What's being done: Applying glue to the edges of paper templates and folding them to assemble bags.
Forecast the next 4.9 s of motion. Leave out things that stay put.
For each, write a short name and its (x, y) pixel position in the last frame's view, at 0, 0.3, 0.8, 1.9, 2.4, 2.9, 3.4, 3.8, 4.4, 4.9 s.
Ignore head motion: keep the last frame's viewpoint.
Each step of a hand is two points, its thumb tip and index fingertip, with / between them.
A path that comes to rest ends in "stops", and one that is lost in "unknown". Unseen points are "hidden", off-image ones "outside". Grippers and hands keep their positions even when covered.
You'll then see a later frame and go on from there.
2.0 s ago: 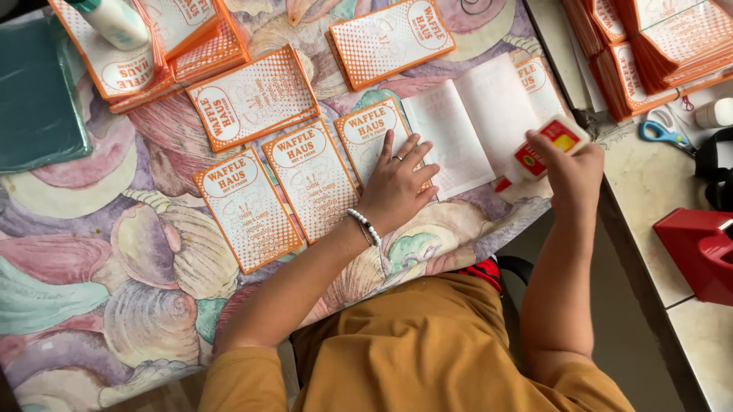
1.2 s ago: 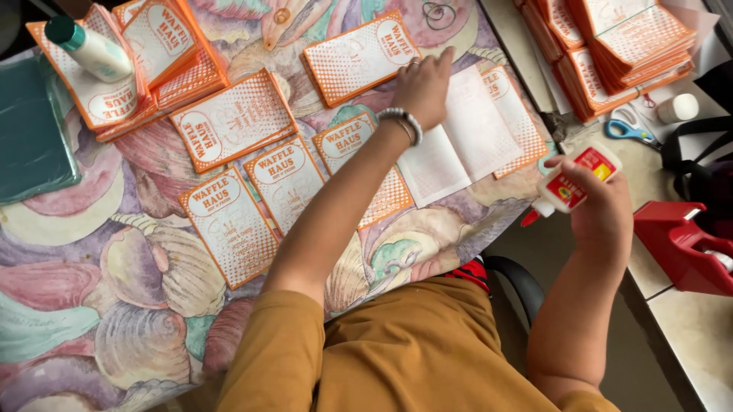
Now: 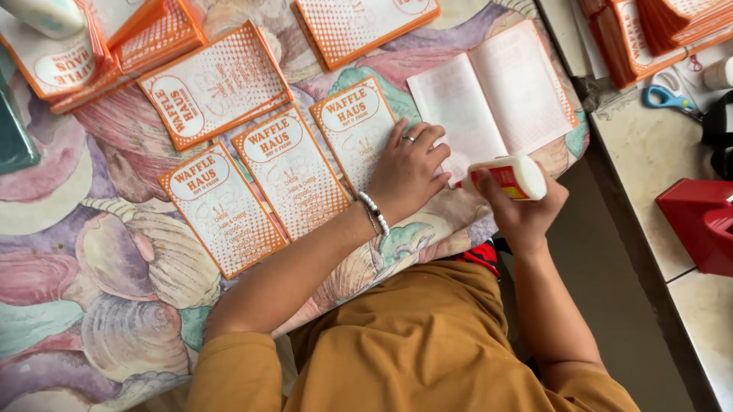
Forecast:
white glue bottle with red nozzle: (507, 179) (500, 184) (518, 177) (555, 165) (567, 165) (571, 166) (621, 188) (647, 202) (584, 204) (519, 205)
orange and white paper bag template: (489, 103) (486, 104) (487, 103) (486, 100) (487, 103) (490, 105) (495, 108) (507, 117) (471, 125) (469, 127)
left hand: (447, 176)/(444, 157) (447, 175)/(441, 157) (448, 178)/(443, 156) (446, 176)/(442, 155) (447, 177)/(441, 157) (447, 177)/(443, 155) (471, 112)/(476, 77) (484, 95)/(495, 39) (441, 171)/(441, 150) (449, 206)/(443, 150)
right hand: (480, 172)/(503, 175) (472, 171)/(494, 171) (493, 161)/(516, 180) (540, 144)/(558, 169) (551, 145)/(572, 162) (556, 145)/(574, 167) (617, 173)/(657, 193) (653, 187)/(678, 211) (573, 190)/(588, 190) (494, 196)/(514, 192)

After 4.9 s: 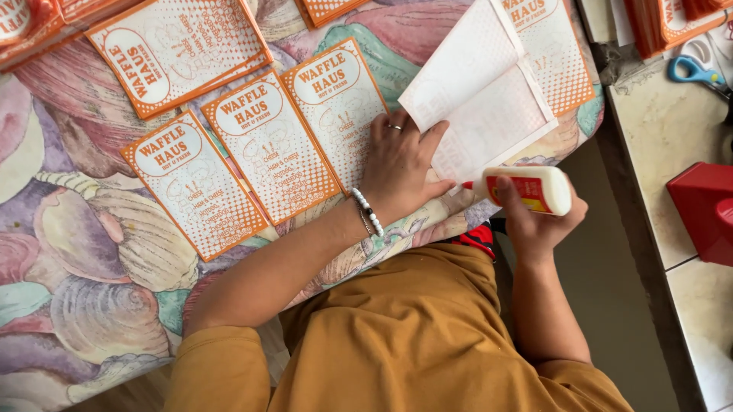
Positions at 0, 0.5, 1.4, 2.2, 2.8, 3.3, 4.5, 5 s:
white glue bottle with red nozzle: (526, 189) (535, 187) (588, 158) (610, 143) (614, 143) (636, 131) (676, 115) (676, 115)
orange and white paper bag template: (475, 97) (476, 95) (476, 96) (478, 96) (480, 97) (482, 96) (522, 178) (521, 202)
left hand: (449, 186)/(445, 124) (452, 186)/(443, 122) (450, 188)/(442, 122) (451, 189)/(442, 122) (451, 189)/(442, 125) (451, 188)/(443, 124) (464, 243)/(435, 211) (503, 210)/(482, 133)
right hand: (499, 177)/(521, 174) (514, 172)/(535, 171) (571, 144)/(621, 155) (597, 129)/(653, 144) (601, 131)/(656, 147) (629, 119)/(675, 135) (644, 194)/(662, 187) (531, 216)/(619, 154)

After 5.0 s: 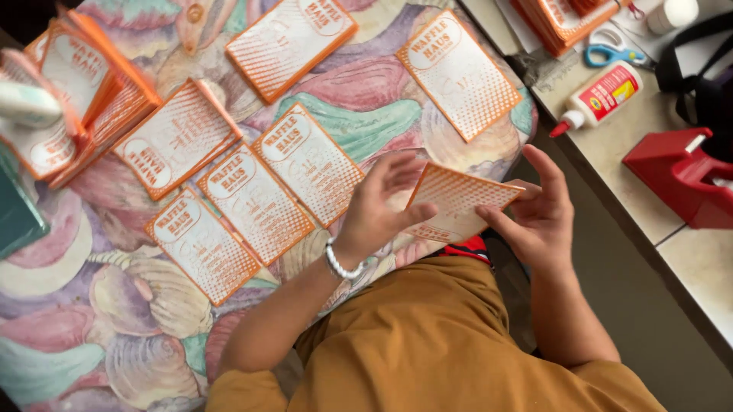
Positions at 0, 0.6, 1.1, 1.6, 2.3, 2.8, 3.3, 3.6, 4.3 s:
orange and white paper bag template: (460, 204) (400, 189) (375, 204) (360, 188) (379, 190) (386, 200) (405, 214) (400, 215) (400, 223)
left hand: (438, 214)/(411, 153) (332, 213)/(325, 205) (294, 229)/(287, 225) (317, 225)/(304, 207) (270, 219)/(269, 216) (272, 223)/(279, 216) (378, 258)/(365, 223) (386, 265)/(369, 223) (385, 271)/(367, 233)
right hand: (480, 214)/(537, 144) (423, 192)/(488, 118) (388, 208)/(433, 123) (325, 225)/(324, 150) (403, 170)/(440, 92) (423, 164)/(463, 97) (408, 174)/(401, 161) (366, 231)/(357, 204) (464, 218)/(489, 183)

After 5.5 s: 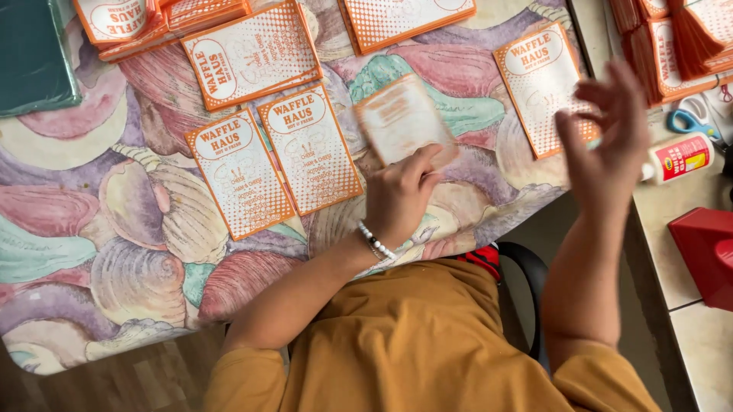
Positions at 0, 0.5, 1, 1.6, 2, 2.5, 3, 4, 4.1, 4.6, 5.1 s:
white glue bottle with red nozzle: (678, 158) (678, 158) (678, 158) (680, 154) (675, 158) (529, 211) (470, 187) (475, 195) (491, 187) (517, 171) (517, 170)
orange and white paper bag template: (405, 124) (432, 124) (429, 125) (432, 121) (435, 111) (436, 108) (430, 109) stops
left hand: (440, 176)/(439, 148) (434, 170)/(404, 130) (407, 165)/(441, 148) (410, 171)/(437, 158) (421, 166)/(445, 144) (430, 164)/(456, 146) (421, 189)/(453, 152) (419, 189)/(449, 151) stops
right hand: (562, 112)/(609, 67) (426, 196)/(476, 168) (449, 185)/(429, 166) (669, 141)/(707, 160) (644, 144)/(671, 148) (513, 202)/(539, 220) (455, 183)/(472, 198) (458, 189)/(483, 208) (477, 185)/(518, 196) (507, 169)/(550, 181) (507, 164)/(545, 172)

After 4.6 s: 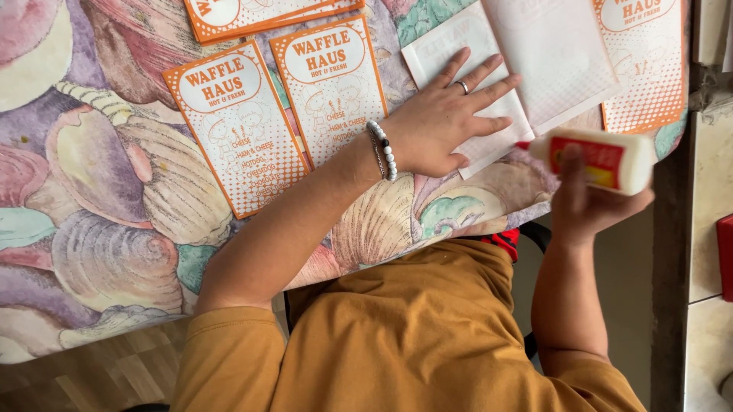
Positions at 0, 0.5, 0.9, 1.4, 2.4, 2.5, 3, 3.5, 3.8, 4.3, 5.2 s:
white glue bottle with red nozzle: (596, 159) (596, 157) (541, 184) (555, 181) (694, 168) (707, 170) outside outside (670, 193) (557, 188) (590, 182)
orange and white paper bag template: (508, 69) (508, 67) (507, 67) (507, 70) (506, 71) (509, 71) (515, 84) (508, 81) (510, 89) (498, 91) (498, 90)
left hand: (460, 166)/(509, 123) (460, 165)/(509, 123) (463, 164)/(508, 123) (463, 167)/(509, 124) (461, 166)/(507, 125) (473, 173)/(512, 124) (497, 163)/(512, 120) (495, 168)/(501, 126) (471, 175)/(494, 148) (460, 178)/(478, 143) (463, 178)/(479, 143)
right hand: (577, 151)/(628, 172) (579, 147)/(626, 162) (519, 183)/(576, 201) (535, 178)/(590, 195) (682, 153)/outside (698, 157)/outside (715, 152)/(705, 152) (700, 153)/(696, 162) (642, 177)/(678, 179) (529, 186)/(545, 182) (564, 174)/(614, 198)

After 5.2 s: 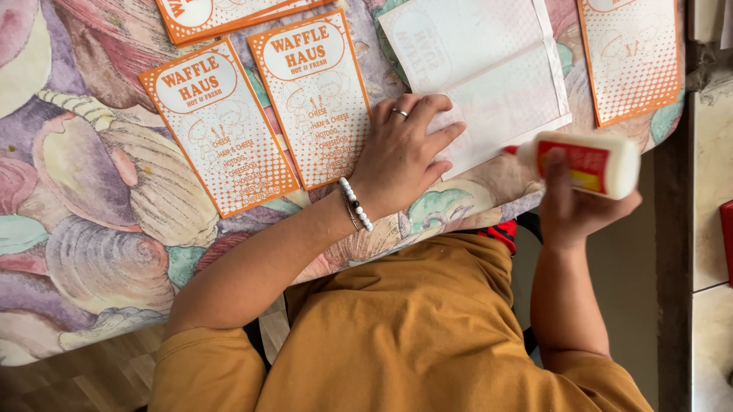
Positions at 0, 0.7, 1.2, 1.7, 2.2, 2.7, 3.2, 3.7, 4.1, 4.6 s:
white glue bottle with red nozzle: (581, 164) (560, 174) (603, 159) (649, 142) (614, 143) (714, 131) (714, 122) outside stops
orange and white paper bag template: (479, 71) (478, 72) (479, 73) (478, 74) (483, 76) (494, 71) (504, 69) (531, 112) (519, 113) (561, 168)
left hand: (448, 165)/(462, 128) (448, 165)/(461, 128) (447, 167)/(461, 128) (448, 167)/(463, 127) (450, 167)/(466, 127) (447, 101)/(429, 2) (445, 85)/outside (502, 105)/(495, 50) (488, 144)/(482, 117) (556, 157)/(545, 124)
right hand: (555, 157)/(607, 180) (535, 168)/(595, 187) (582, 154)/(651, 179) (633, 128)/(680, 149) (616, 129)/(659, 157) outside outside outside (636, 144)/(717, 104) (569, 153)/(663, 98)

